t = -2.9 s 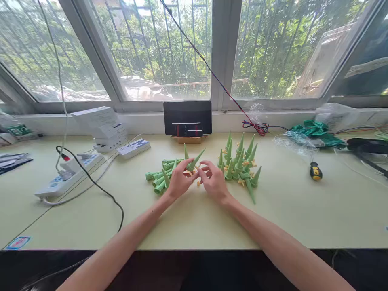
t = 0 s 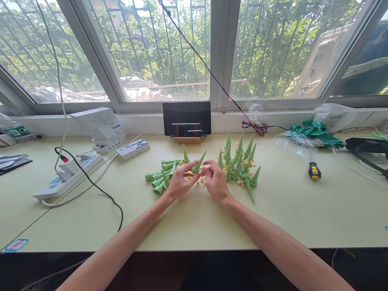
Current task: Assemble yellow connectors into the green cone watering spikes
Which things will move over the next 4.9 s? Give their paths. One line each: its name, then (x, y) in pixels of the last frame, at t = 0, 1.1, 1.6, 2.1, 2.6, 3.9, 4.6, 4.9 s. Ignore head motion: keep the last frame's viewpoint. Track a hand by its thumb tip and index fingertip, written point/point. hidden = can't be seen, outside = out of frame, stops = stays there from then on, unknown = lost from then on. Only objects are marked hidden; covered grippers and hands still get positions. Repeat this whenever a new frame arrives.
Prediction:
left hand: (201, 174)/(199, 161) (199, 171)/(199, 160) (197, 168)/(195, 158) (197, 167)/(195, 160) (197, 166)/(196, 159) (198, 169)/(198, 160) (200, 171)/(200, 161) (200, 172)/(201, 161)
right hand: (205, 168)/(201, 166) (206, 165)/(202, 167) (198, 168)/(200, 168) (199, 168)/(201, 168) (200, 167)/(202, 167) (203, 166)/(203, 172) (204, 164)/(206, 175) (206, 164)/(208, 177)

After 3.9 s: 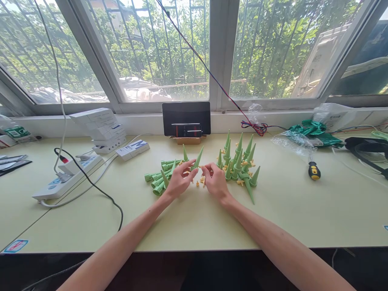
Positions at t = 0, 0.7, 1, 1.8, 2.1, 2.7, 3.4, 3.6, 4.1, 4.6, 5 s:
right hand: (202, 166)/(202, 172) (204, 164)/(206, 175) (205, 164)/(208, 177) (205, 166)/(206, 178) (204, 165)/(206, 177) (202, 167)/(204, 175) (200, 167)/(203, 175) (201, 166)/(202, 167) (203, 167)/(200, 163) (205, 167)/(201, 165) (205, 167)/(203, 166)

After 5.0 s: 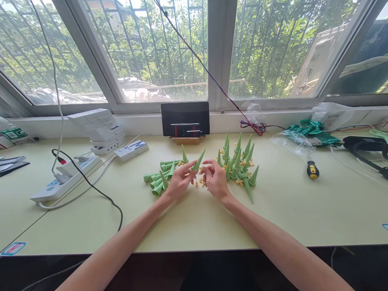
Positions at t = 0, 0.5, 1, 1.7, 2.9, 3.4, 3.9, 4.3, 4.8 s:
left hand: (198, 171)/(199, 160) (198, 172)/(201, 163) (198, 169)/(199, 162) (199, 170)/(198, 162) (200, 173)/(202, 164) (197, 169)/(198, 162) (199, 170)/(200, 162) (197, 170)/(200, 163) (197, 170)/(197, 177)
right hand: (204, 167)/(202, 166) (203, 166)/(204, 166) (201, 165)/(201, 168) (201, 166)/(201, 166) (204, 163)/(203, 168) (198, 167)/(202, 168) (200, 168)/(204, 170) (200, 170)/(202, 173) (196, 173)/(198, 176)

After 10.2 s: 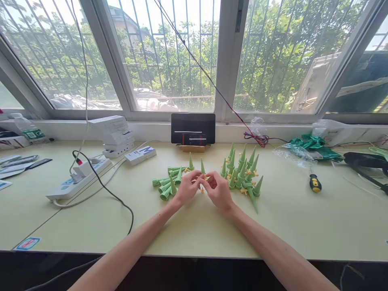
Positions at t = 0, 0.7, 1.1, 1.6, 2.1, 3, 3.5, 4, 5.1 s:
green cone watering spike: (202, 169) (199, 166) (199, 175) (197, 179) (200, 184) (199, 191) (199, 191) (199, 191) (199, 186)
yellow connector valve: (206, 177) (203, 174) (202, 184) (201, 189) (204, 191) stops
small yellow connector plug: hidden hidden hidden (205, 189) (208, 187) (204, 178) (204, 178) (205, 177) (208, 173)
left hand: (206, 176)/(204, 181) (202, 172)/(198, 177) (197, 177)/(197, 174) (195, 181)/(196, 183) (200, 184)/(198, 188) (204, 178)/(204, 183) (203, 176)/(202, 182) (204, 176)/(204, 180) (206, 186)/(203, 187)
right hand: (201, 180)/(204, 180) (211, 175)/(209, 174) (210, 182)/(207, 180) (204, 192)/(202, 190) (207, 185)/(205, 187) (205, 181)/(205, 184) (206, 179)/(205, 182) (206, 177)/(205, 180) (211, 173)/(209, 174)

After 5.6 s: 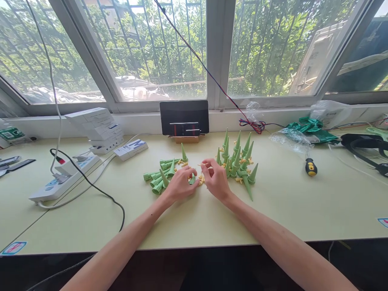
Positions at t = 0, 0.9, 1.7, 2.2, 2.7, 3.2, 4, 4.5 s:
green cone watering spike: (193, 179) (193, 164) stops
yellow connector valve: (199, 180) (195, 167) (196, 169) stops
left hand: (198, 179)/(196, 180) (194, 165)/(192, 164) stops
right hand: (202, 165)/(202, 166) (203, 164)/(202, 166) (199, 170)/(199, 169) (198, 171)/(198, 171) (198, 171)/(199, 173) (198, 169)/(199, 176) (197, 169)/(200, 174) (199, 167)/(202, 177)

